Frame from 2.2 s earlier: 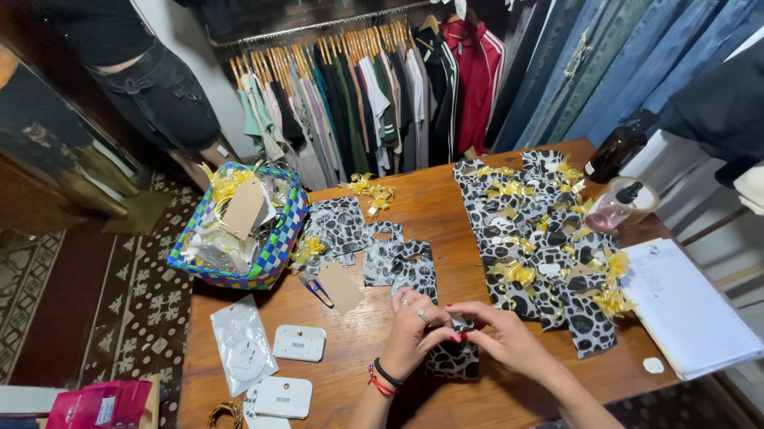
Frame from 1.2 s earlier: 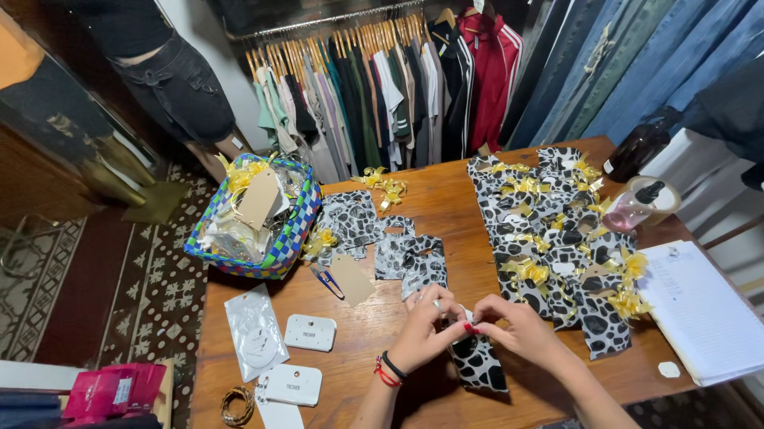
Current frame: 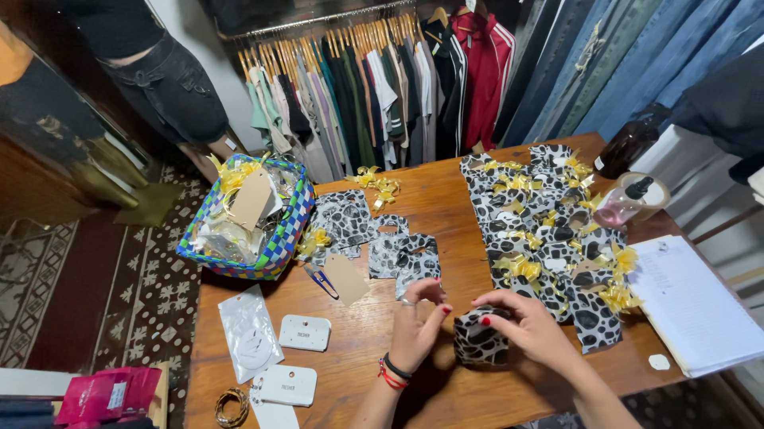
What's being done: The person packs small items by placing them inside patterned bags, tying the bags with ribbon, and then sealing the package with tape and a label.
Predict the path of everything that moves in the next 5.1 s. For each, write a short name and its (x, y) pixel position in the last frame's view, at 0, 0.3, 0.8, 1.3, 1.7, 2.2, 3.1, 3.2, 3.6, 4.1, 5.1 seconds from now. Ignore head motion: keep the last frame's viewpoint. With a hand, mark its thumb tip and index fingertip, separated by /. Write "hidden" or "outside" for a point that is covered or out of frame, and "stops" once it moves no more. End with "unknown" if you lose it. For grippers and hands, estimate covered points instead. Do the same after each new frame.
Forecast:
black and white patterned bag: (480, 337) (544, 311) (538, 308) stops
black and white patterned bag: (418, 262) (418, 262) (418, 262) (418, 262) (418, 262) (418, 262) (418, 262) (418, 262) (418, 262) (412, 270) (416, 347)
yellow ribbon bow: (314, 242) (314, 242) (314, 242) (314, 242) (314, 242) (349, 262) (419, 302) (430, 260) hidden hidden (427, 254)
left hand: (448, 303)/(440, 283) (447, 303)/(446, 289) (451, 304)/(455, 304) (458, 311)/(462, 309) (415, 279)/(420, 274) (305, 239)/(313, 230) (399, 305)/(393, 282) (405, 307)/(400, 280) (433, 322)/(420, 289) (433, 324)/(422, 291) (411, 304)/(413, 307)
right hand: (485, 319)/(474, 306) (540, 279)/(525, 274) (553, 273)/(547, 256) unknown

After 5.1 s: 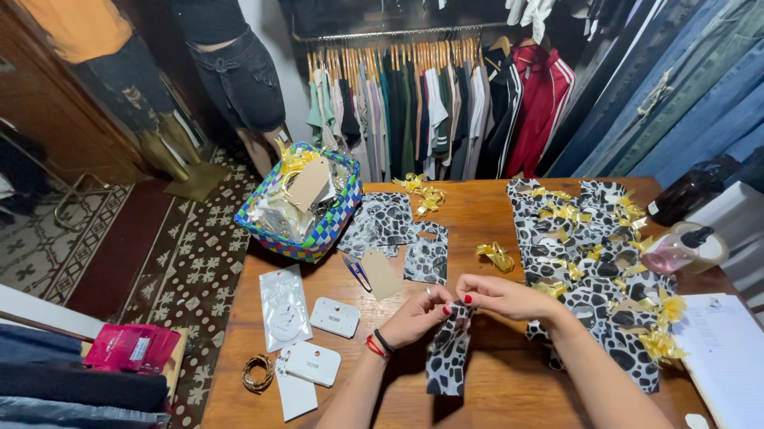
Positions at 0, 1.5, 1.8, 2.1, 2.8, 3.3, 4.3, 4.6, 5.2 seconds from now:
black and white patterned bag: (449, 349) (460, 297) (458, 289) (450, 291) (461, 283) stops
kraft card with hoop jewelry: (308, 185) (308, 185) (308, 185) (308, 185) (308, 185) (308, 185) (308, 179) (307, 158) (301, 175)
left hand: (451, 306)/(452, 309) (488, 323)/(446, 261) (457, 321)/(430, 261) (452, 313)/(438, 283) (465, 308)/(443, 254) (457, 282)/(456, 252) (468, 311)/(447, 261) stops
right hand: (465, 298)/(450, 302) (461, 295)/(441, 290) (457, 281)/(442, 281) (458, 293)/(463, 295) (465, 254)/(450, 249) (303, 292)/(303, 287) (310, 169)/(301, 153) (310, 136)/(303, 133) (304, 151)/(300, 153)

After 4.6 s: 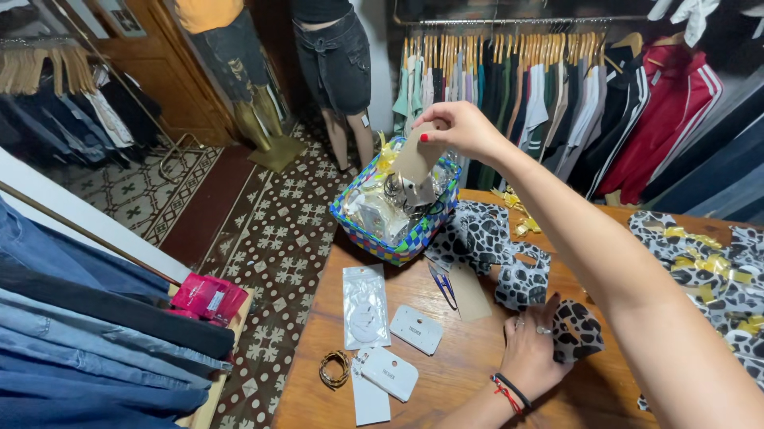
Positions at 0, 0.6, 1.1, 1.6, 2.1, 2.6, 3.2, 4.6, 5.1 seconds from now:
black and white patterned bag: (575, 330) (577, 330) (565, 345) (567, 319) (529, 292) (547, 306) (541, 308) (576, 376) (577, 380)
kraft card with hoop jewelry: (415, 157) (405, 174) (406, 178) (406, 182) stops
clear jewelry packet: (380, 216) (380, 216) (395, 198) (415, 175) (571, 259) (574, 285) (556, 289) hidden hidden
left hand: (571, 359)/(555, 296) (571, 357)/(556, 297) (579, 355)/(554, 333) (562, 345)/(543, 287) (538, 318)/(507, 259) (540, 328)/(522, 270) (553, 336)/(525, 272) (566, 350)/(564, 343) (571, 345)/(565, 344)
right hand: (422, 135)/(416, 130) (412, 150)/(409, 152) (371, 216)/(378, 206) (438, 162)/(440, 170) (600, 255)/(600, 257) (584, 289)/(588, 294) (563, 314)/(566, 281) (612, 351)/(599, 352) (587, 358)/(578, 358)

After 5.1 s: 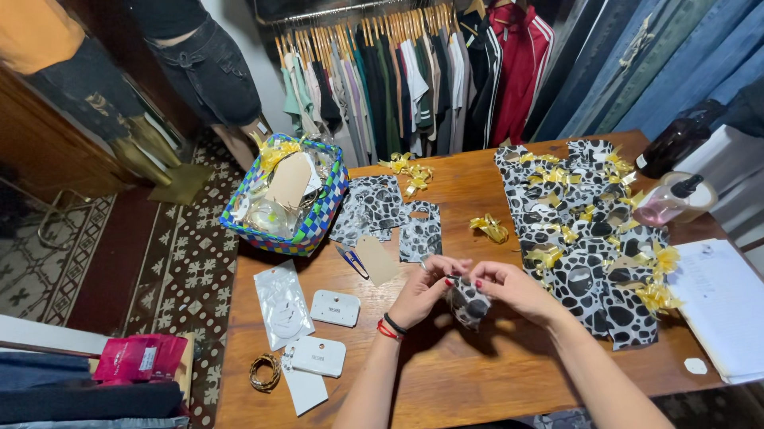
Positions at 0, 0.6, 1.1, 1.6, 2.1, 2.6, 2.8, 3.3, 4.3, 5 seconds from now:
black and white patterned bag: (468, 303) (456, 286) (450, 299) (454, 308) (458, 308) (454, 311) (455, 317) (455, 309) stops
left hand: (456, 276)/(453, 276) (448, 269)/(440, 246) (437, 266)/(435, 260) (449, 266)/(458, 268) (467, 278)/(463, 273) (465, 279)/(467, 282) (467, 285)/(476, 285) (468, 286)/(476, 281) (453, 274)/(447, 270) (458, 276)/(457, 273)
right hand: (471, 282)/(466, 285) (470, 262)/(463, 255) (472, 274)/(468, 272) (476, 275)/(466, 276) (472, 269)/(468, 270) (461, 266)/(451, 267) (462, 269)/(451, 274) (459, 269)/(445, 258) (461, 270)/(453, 250) (463, 274)/(459, 247)

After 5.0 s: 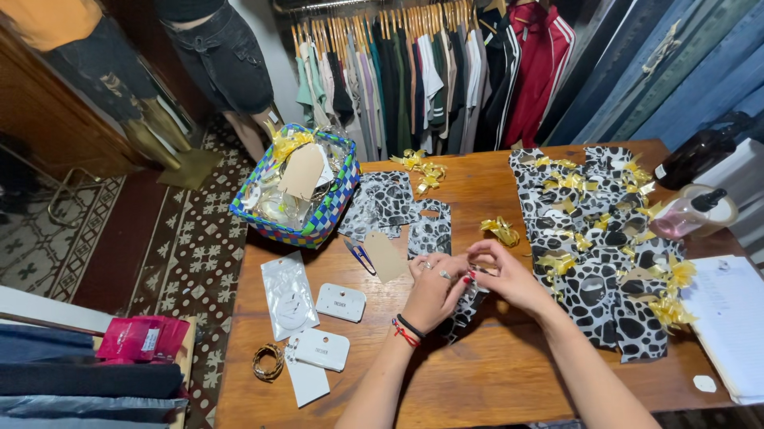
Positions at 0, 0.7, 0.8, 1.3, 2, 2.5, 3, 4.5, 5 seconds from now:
black and white patterned bag: (463, 310) (460, 310) (463, 309) (465, 301) (469, 301) (464, 299) (461, 308) (469, 292) (477, 267)
yellow ribbon bow: (500, 230) (500, 230) (500, 230) (500, 230) (492, 223) (486, 215) (464, 272) (496, 236) (496, 236)
roll of packing tape: (710, 209) (710, 209) (710, 209) (710, 209) (710, 209) (710, 209) (710, 209) outside (600, 286)
left hand: (469, 277)/(468, 275) (464, 291)/(461, 256) (475, 309)/(473, 277) (473, 291)/(466, 275) (476, 290)/(474, 271) (469, 282)/(455, 256) (453, 264)/(454, 256) (486, 330)/(466, 270) (493, 283)/(479, 251)
right hand: (473, 277)/(471, 248) (471, 288)/(477, 284) (473, 283)/(476, 282) (440, 212)/(434, 200) (507, 241)/(493, 219) (487, 211)/(475, 209) (470, 267)/(466, 257) outside (616, 317)/(609, 300)

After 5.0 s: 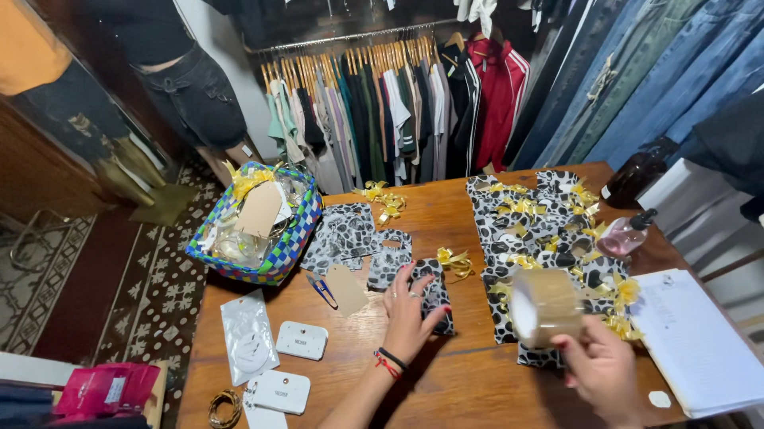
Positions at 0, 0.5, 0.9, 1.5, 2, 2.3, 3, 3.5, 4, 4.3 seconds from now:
black and white patterned bag: (432, 296) (410, 298) stops
roll of packing tape: (546, 307) (425, 335) (417, 350) (411, 373) (402, 377) (403, 382) (408, 412) (407, 407) (403, 404) (404, 398)
blue thread snips: (322, 292) (322, 292) (322, 292) (322, 292) (322, 292) (322, 292) (321, 291) (322, 275) (433, 311) (441, 337)
left hand: (449, 310)/(435, 279) (408, 342)/(406, 337) (396, 351)/(394, 348) (365, 328)/(373, 313) (391, 344)/(377, 328) (385, 335)/(376, 333) (394, 367)/(386, 333) (386, 358)/(392, 367) (399, 338)/(400, 327) (406, 336)/(412, 333)
right hand: (564, 338)/(559, 320) (421, 368)/(426, 351) (419, 377)/(422, 363) (418, 392)/(414, 378) (412, 400)/(413, 395) (416, 414)/(419, 409) (326, 299)/(338, 293) (335, 279)/(340, 282) (438, 305)/(417, 326) (452, 349)/(445, 356)

